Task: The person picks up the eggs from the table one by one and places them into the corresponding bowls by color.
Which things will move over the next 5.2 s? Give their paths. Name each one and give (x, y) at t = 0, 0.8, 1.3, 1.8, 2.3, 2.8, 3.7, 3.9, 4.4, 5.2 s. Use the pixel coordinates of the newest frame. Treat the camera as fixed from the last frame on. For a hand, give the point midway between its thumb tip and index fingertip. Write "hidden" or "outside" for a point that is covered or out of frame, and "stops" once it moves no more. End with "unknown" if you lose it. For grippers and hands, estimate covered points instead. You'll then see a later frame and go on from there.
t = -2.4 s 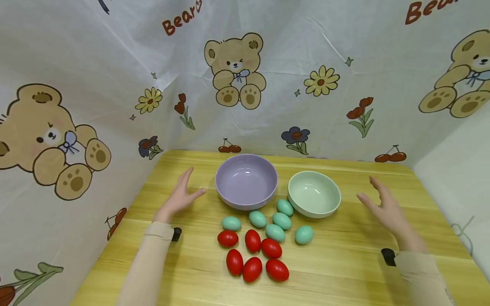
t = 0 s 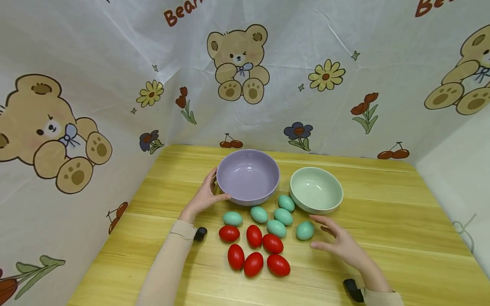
mint green egg: (305, 230) (305, 230) (304, 229) (303, 232) (299, 226) (292, 196) (256, 169) (248, 172) (242, 186) (243, 192)
right hand: (314, 231) (309, 233) (307, 230) (306, 235) (303, 229) (296, 197) (259, 170) (251, 172) (244, 187) (245, 193)

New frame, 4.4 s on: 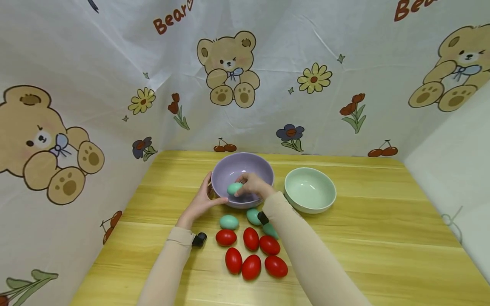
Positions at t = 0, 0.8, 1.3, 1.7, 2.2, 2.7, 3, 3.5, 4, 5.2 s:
right hand: (238, 190) (240, 196) (238, 186) (239, 176) (247, 173) (263, 189) (271, 202) (280, 218) (276, 228) (275, 230)

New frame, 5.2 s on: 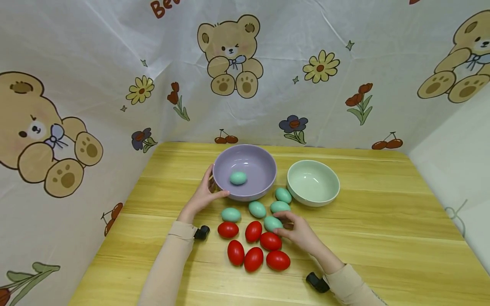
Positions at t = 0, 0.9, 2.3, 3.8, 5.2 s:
mint green egg: (273, 224) (274, 225) (272, 190) (246, 182) (247, 190)
right hand: (277, 224) (277, 224) (276, 190) (248, 181) (249, 190)

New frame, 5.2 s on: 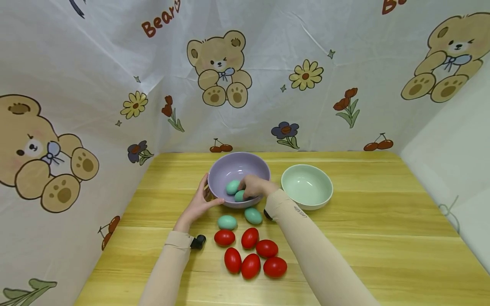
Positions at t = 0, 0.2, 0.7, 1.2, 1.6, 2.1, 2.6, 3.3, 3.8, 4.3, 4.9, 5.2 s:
right hand: (243, 196) (243, 196) (244, 189) (245, 184) (251, 182) (269, 189) (276, 201) (277, 208) (276, 211) (271, 215) (270, 221) (269, 221)

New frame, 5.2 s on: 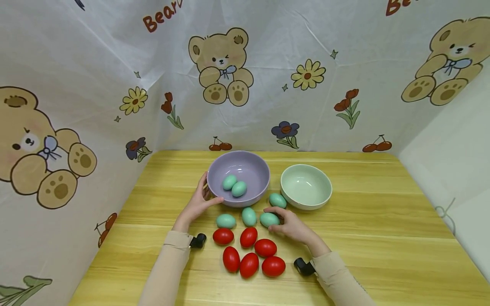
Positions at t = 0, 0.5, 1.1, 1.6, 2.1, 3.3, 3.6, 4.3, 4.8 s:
mint green egg: (269, 219) (270, 215) (271, 196) (269, 174) (262, 170) (248, 172) (247, 175) (247, 179) (245, 184)
right hand: (269, 221) (271, 214) (272, 195) (270, 173) (264, 168) (248, 171) (247, 174) (249, 178) (247, 184)

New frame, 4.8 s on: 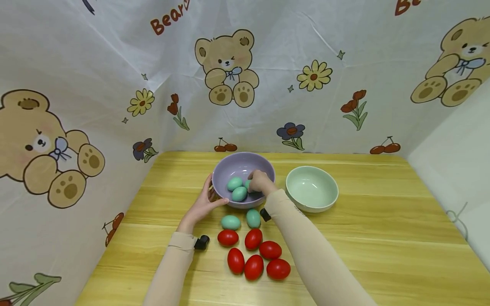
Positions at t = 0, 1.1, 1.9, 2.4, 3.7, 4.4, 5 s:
right hand: (252, 185) (255, 172) (277, 192) (292, 206) (288, 212) (289, 213) (280, 206)

